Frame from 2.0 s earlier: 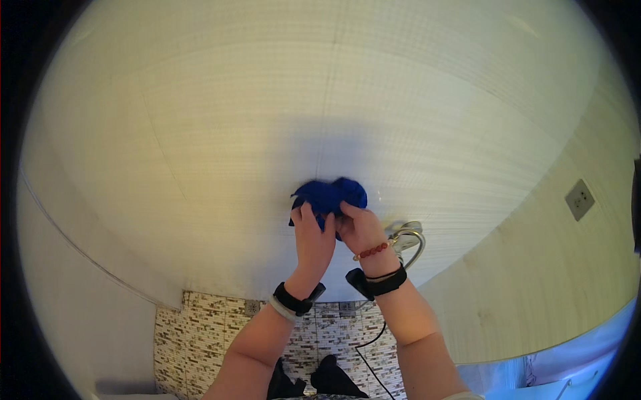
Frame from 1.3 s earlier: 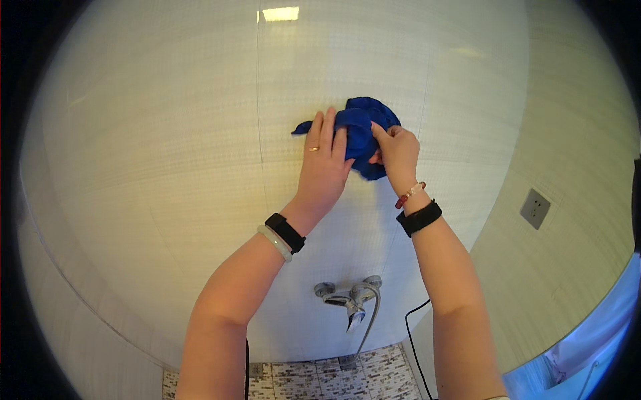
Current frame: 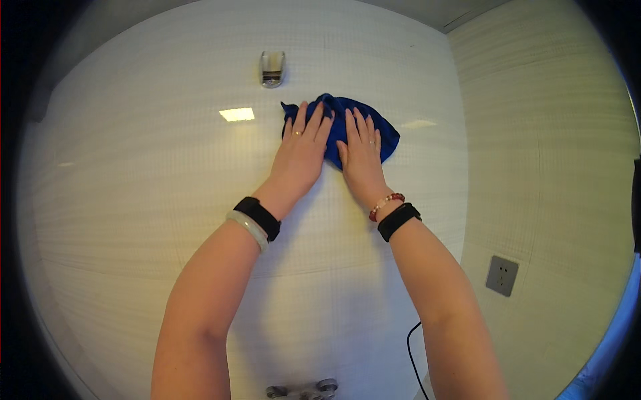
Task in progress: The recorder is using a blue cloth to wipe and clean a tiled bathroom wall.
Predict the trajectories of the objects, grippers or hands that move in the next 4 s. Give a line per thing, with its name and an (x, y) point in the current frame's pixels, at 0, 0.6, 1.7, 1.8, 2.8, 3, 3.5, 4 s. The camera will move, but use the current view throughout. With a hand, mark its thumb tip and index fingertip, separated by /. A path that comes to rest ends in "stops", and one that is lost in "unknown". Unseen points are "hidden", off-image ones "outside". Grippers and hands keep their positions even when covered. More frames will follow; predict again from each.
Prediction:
blue cloth: (342, 130) (352, 133) (371, 128) (375, 123) (400, 177) (404, 180) (422, 124) (427, 121)
left hand: (322, 147)/(331, 112) (334, 150)/(338, 118) (360, 145)/(359, 120) (365, 136)/(363, 112) (387, 190)/(407, 166) (389, 187)/(410, 168) (419, 138)/(426, 113) (428, 136)/(435, 112)
right hand: (339, 142)/(349, 112) (348, 145)/(362, 116) (374, 144)/(381, 119) (378, 135)/(384, 112) (403, 196)/(416, 171) (401, 207)/(415, 182) (431, 142)/(436, 118) (440, 134)/(444, 116)

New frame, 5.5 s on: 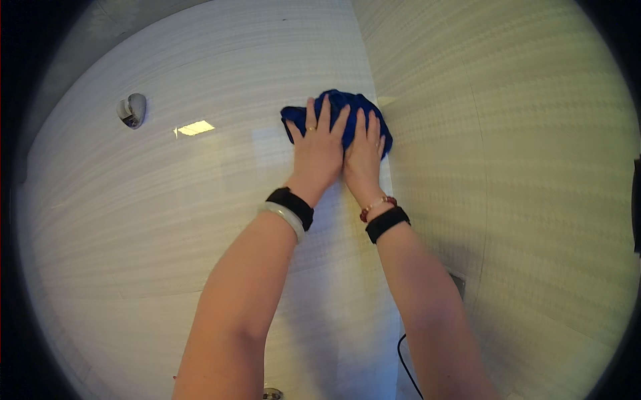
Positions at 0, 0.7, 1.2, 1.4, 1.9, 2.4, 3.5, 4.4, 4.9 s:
blue cloth: (340, 120) (345, 130) (367, 205) (366, 229) (320, 150) (308, 129) (294, 197) (264, 134) (274, 196)
left hand: (336, 139)/(346, 106) (347, 150)/(355, 118) (374, 227)/(377, 197) (371, 251)/(378, 224) (317, 168)/(323, 135) (305, 146)/(308, 114) (287, 221)/(291, 188) (260, 160)/(264, 123) (265, 224)/(273, 191)
right hand: (351, 141)/(362, 111) (360, 155)/(370, 126) (379, 228)/(389, 202) (376, 250)/(388, 226) (329, 174)/(337, 139) (316, 146)/(323, 117) (299, 219)/(306, 183) (269, 152)/(281, 121) (276, 218)/(290, 187)

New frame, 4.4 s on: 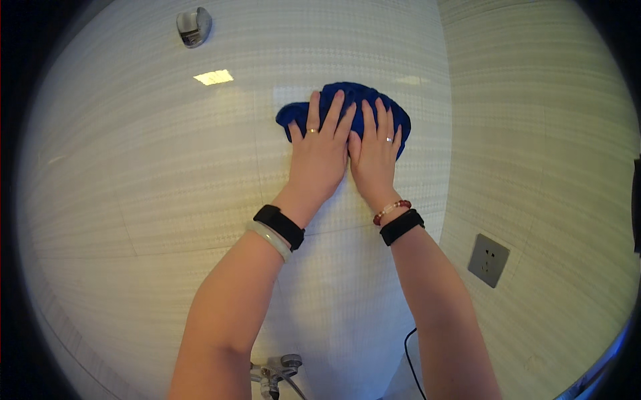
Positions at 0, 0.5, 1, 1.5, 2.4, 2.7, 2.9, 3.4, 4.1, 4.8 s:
blue cloth: (349, 116) (351, 176) (330, 139) (295, 77) (303, 181) (308, 213) (315, 228) (325, 282) (335, 207) (353, 258)
left hand: (343, 141)/(353, 106) (343, 203)/(353, 172) (325, 166)/(331, 128) (295, 99)/(295, 63) (300, 211)/(297, 176) (307, 241)/(303, 212) (312, 257)/(310, 231) (324, 304)/(320, 285) (334, 235)/(329, 207) (353, 278)/(350, 259)
right hand: (350, 134)/(365, 105) (351, 197)/(367, 168) (334, 155)/(347, 124) (300, 89)/(312, 60) (304, 202)/(311, 167) (310, 235)/(314, 204) (315, 250)/(319, 223) (325, 301)/(328, 283) (339, 230)/(338, 202) (355, 276)/(357, 255)

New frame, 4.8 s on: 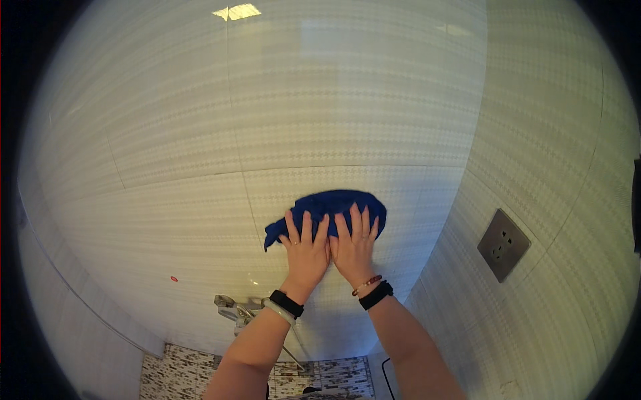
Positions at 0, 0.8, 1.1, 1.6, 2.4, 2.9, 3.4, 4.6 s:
blue cloth: (330, 215) (373, 144) (376, 173) (352, 182) (400, 124) (395, 182) (381, 228) (345, 228)
left hand: (327, 238)/(326, 216) (369, 169)/(372, 138) (369, 197)/(374, 171) (345, 208)/(352, 187) (397, 151)/(405, 122) (386, 212)/(394, 192) (372, 252)/(384, 238) (343, 247)/(345, 231)
right hand: (329, 236)/(335, 214) (371, 168)/(385, 134) (371, 194)/(385, 167) (348, 203)/(362, 180) (411, 138)/(433, 106) (399, 198)/(419, 176) (384, 236)/(401, 225) (347, 244)/(357, 229)

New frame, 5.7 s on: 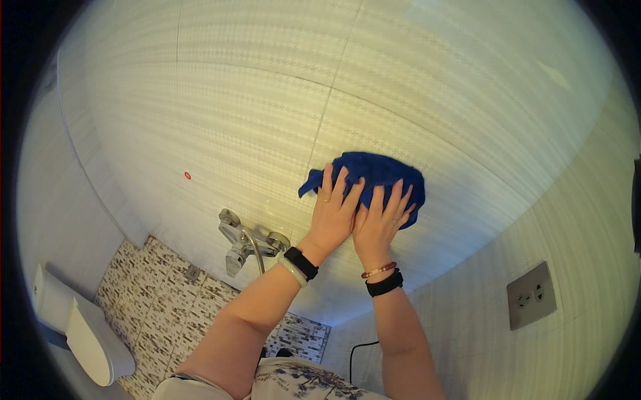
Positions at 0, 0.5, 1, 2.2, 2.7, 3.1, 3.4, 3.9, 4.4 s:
blue cloth: (369, 184) (337, 235) (345, 183) (316, 253) (322, 257) (349, 227) (335, 258) (331, 271) (379, 243)
left hand: (358, 204)/(362, 180) (325, 250)/(326, 233) (335, 206)/(334, 175) (317, 275)/(308, 259) (311, 268)/(302, 255) (331, 242)/(334, 230) (318, 267)/(327, 258) (316, 281)/(328, 273) (352, 255)/(379, 242)
right hand: (362, 204)/(376, 183) (335, 251)/(337, 242) (343, 207)/(350, 181) (321, 273)/(311, 261) (323, 273)/(315, 258) (359, 250)/(355, 233) (342, 277)/(343, 262) (329, 285)/(341, 278) (371, 265)/(398, 249)

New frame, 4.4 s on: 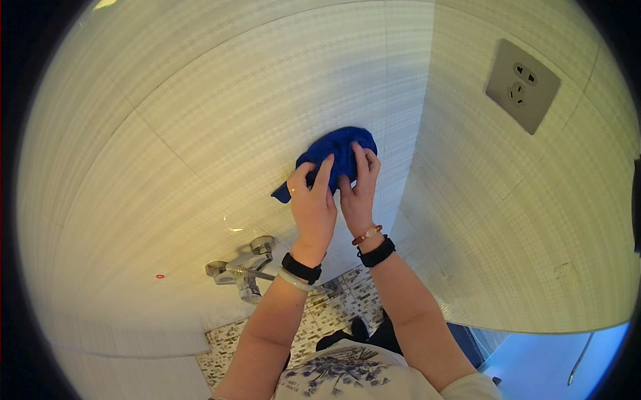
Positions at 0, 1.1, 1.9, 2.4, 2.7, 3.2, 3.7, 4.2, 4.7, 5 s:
blue cloth: (333, 158) (362, 162) (367, 196) (385, 142) (384, 170) (380, 203) (340, 205) (282, 213) (311, 243) (310, 233)
left hand: (322, 190)/(329, 158) (353, 187)/(361, 159) (367, 212)/(371, 196) (370, 179)/(375, 149) (377, 200)/(381, 178) (378, 227)/(380, 206) (341, 226)/(332, 207) (293, 228)/(266, 222) (319, 249)/(297, 252) (318, 249)/(293, 243)
right hand: (347, 181)/(353, 146) (372, 181)/(383, 148) (372, 207)/(385, 186) (390, 160)/(406, 129) (381, 183)/(401, 165) (377, 209)/(393, 199) (345, 213)/(360, 194) (300, 223)/(291, 211) (320, 250)/(312, 245) (322, 241)/(317, 231)

